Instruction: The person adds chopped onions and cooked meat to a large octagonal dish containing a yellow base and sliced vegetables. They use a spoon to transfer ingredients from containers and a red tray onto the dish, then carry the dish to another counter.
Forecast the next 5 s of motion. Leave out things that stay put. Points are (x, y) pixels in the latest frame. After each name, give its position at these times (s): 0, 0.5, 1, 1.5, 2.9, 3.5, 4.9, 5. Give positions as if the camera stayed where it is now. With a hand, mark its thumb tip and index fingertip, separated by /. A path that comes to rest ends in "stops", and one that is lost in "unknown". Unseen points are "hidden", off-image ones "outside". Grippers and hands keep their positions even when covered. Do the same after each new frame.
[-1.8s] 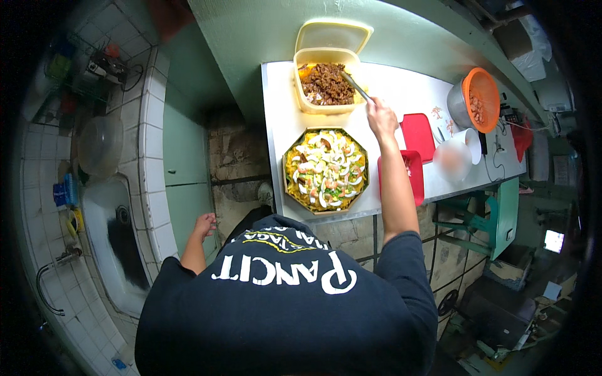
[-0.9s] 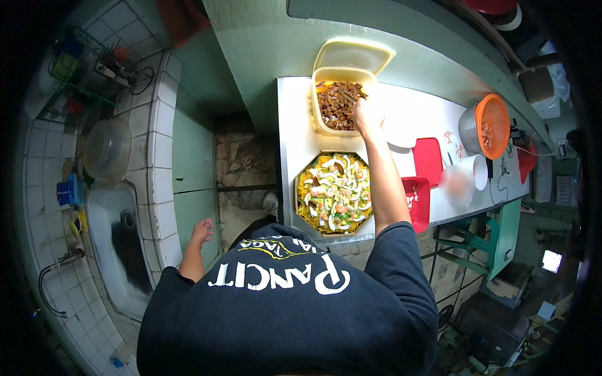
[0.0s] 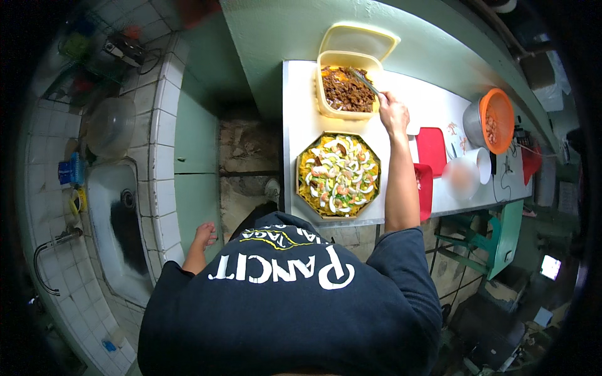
metal tongs: (367, 83) (383, 177) (363, 90) (360, 78) (344, 77) (386, 194) (377, 162) (367, 197)
left hand: (212, 224)/(213, 222) (217, 205)/(219, 205) (216, 215)/(218, 213) (210, 218)/(211, 217) (209, 217)/(211, 216) (219, 203)/(221, 204) (218, 206)/(219, 205) (219, 209)/(221, 207)
right hand: (381, 97)/(383, 96) (399, 192)/(398, 188) (378, 104)/(380, 106) (372, 86)/(375, 87) (356, 83)/(359, 88) (404, 206)/(404, 204) (398, 184)/(398, 179) (387, 216)/(387, 211)

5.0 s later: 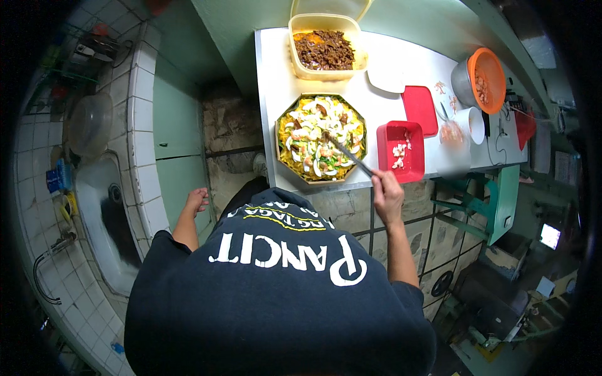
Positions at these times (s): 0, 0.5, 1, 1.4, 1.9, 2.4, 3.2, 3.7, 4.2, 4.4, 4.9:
metal tongs: (352, 157) (339, 179) (333, 172) (319, 152) (322, 46) (326, 44) (359, 175) (314, 60) (331, 44) (326, 47) (356, 58)
left hand: (205, 190)/(207, 188) (209, 190)/(210, 189) (209, 195)/(211, 194) (209, 193)/(211, 192) (191, 197)/(193, 197) (191, 185)/(193, 186) (208, 190)/(210, 190) (203, 192)/(205, 192) (194, 188)/(196, 188) (196, 178)/(198, 178) (199, 192)/(201, 192)
right hand: (376, 175)/(375, 170) (358, 197)/(359, 190) (354, 187)/(354, 178) (345, 166)/(343, 159) (334, 54)/(337, 56) (342, 53)/(345, 56) (377, 193)/(376, 187) (335, 61)/(335, 60) (342, 51)/(348, 54) (337, 53)/(342, 56) (374, 77)/(374, 76)

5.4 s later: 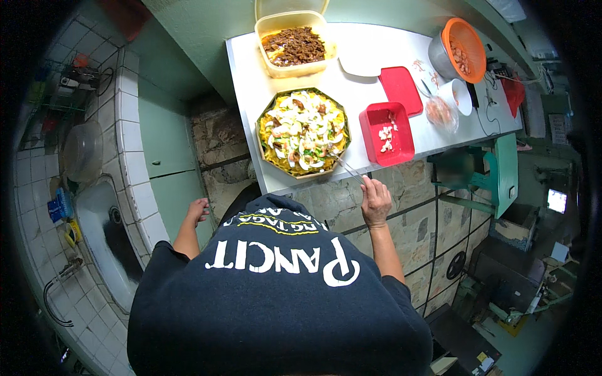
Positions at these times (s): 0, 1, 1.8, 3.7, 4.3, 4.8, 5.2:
metal tongs: (349, 167) (305, 44) (327, 33) (310, 137) (325, 130) (322, 62) (293, 45)
left hand: (206, 200)/(207, 200) (197, 210)/(199, 209) (199, 200)/(201, 199) (199, 200)/(202, 199) (200, 205)/(202, 204) (202, 200)/(205, 199) (197, 207)/(199, 206)
right hand: (364, 186)/(367, 175) (317, 46)/(322, 46) (339, 43)/(343, 44) (332, 155)/(333, 147) (344, 146)/(346, 142) (339, 75)/(342, 73) (305, 49)/(312, 51)

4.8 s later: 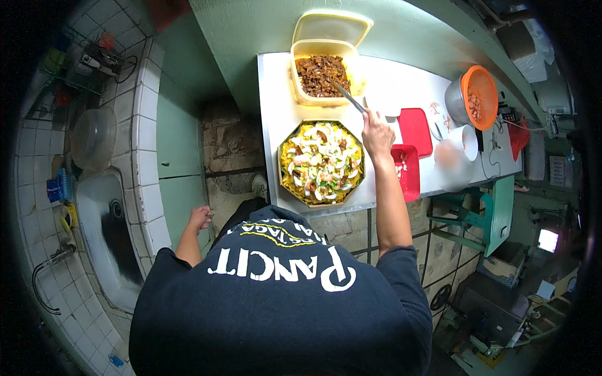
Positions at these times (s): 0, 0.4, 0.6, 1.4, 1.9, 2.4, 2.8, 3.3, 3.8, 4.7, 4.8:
metal tongs: (351, 99) (324, 74) (335, 74) (340, 183) (326, 68) (323, 69) (336, 57) (355, 175) (361, 195) (356, 84) (355, 84)
left hand: (207, 210)/(210, 208) (200, 215)/(202, 214) (202, 214)/(204, 214) (206, 213)/(208, 212) (203, 218)/(205, 216) (198, 219)/(201, 218) (200, 212)/(202, 212) (205, 215)/(207, 216) (209, 211)/(211, 210) (202, 210)/(204, 208) (201, 211)/(203, 210)
right hand: (365, 115)/(367, 112) (335, 81)/(341, 84) (346, 79)/(349, 81) (359, 198)/(359, 192) (338, 74)/(341, 77) (334, 67)/(341, 72) (349, 67)/(352, 68) (377, 186)/(377, 184) (377, 207)/(377, 205) (367, 88)/(370, 90) (366, 86)/(369, 88)

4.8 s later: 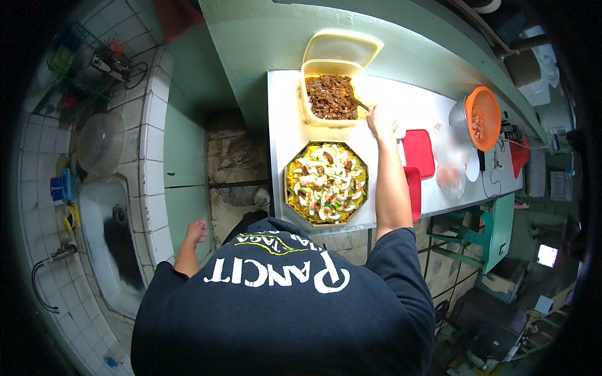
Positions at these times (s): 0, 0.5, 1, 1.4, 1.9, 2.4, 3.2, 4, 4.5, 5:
metal tongs: (360, 104) (370, 168) (360, 175) (360, 174) (363, 169) (294, 113) (365, 85) (370, 211) (375, 115) (335, 97)
left hand: (204, 223)/(206, 222) (206, 221)/(208, 222) (210, 221)/(211, 221) (206, 231)/(207, 231) (207, 225)/(209, 224) (203, 224)/(204, 223) (202, 222)/(203, 222) (209, 220)/(210, 220) (207, 222)/(209, 222) (197, 237)/(198, 236)
right hand: (371, 106)/(375, 108) (390, 177)/(391, 176) (379, 185)/(380, 182) (377, 184)/(380, 179) (383, 179)/(384, 174) (315, 129)/(318, 125) (378, 102)/(378, 99) (378, 223)/(382, 214) (387, 132)/(390, 129) (347, 103)/(349, 102)

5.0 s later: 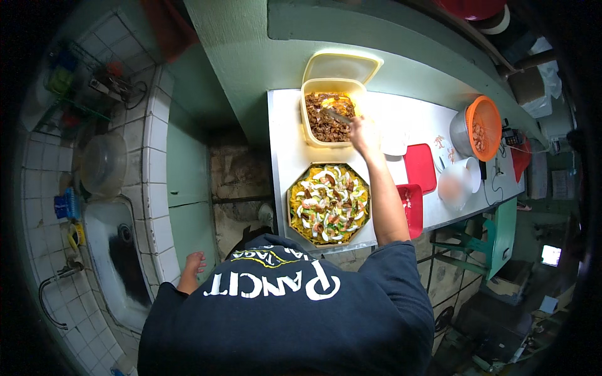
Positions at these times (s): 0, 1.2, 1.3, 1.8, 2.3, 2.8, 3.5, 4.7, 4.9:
metal tongs: (340, 117) (338, 102) (344, 102) (344, 99) (386, 146) (366, 232) (369, 125) (346, 227) (339, 220)
left hand: (203, 253)/(204, 251) (205, 239)/(207, 239) (205, 240)/(207, 240) (208, 246)/(209, 245) (211, 246)/(213, 246) (217, 238)/(218, 238) stops
right hand: (352, 123)/(354, 121) (350, 104)/(353, 104) (357, 103)/(358, 103) (354, 102)/(357, 103) (407, 167)/(405, 162) (379, 248)/(379, 242) (383, 134)/(384, 133) (359, 246)/(362, 239) (356, 236)/(357, 228)

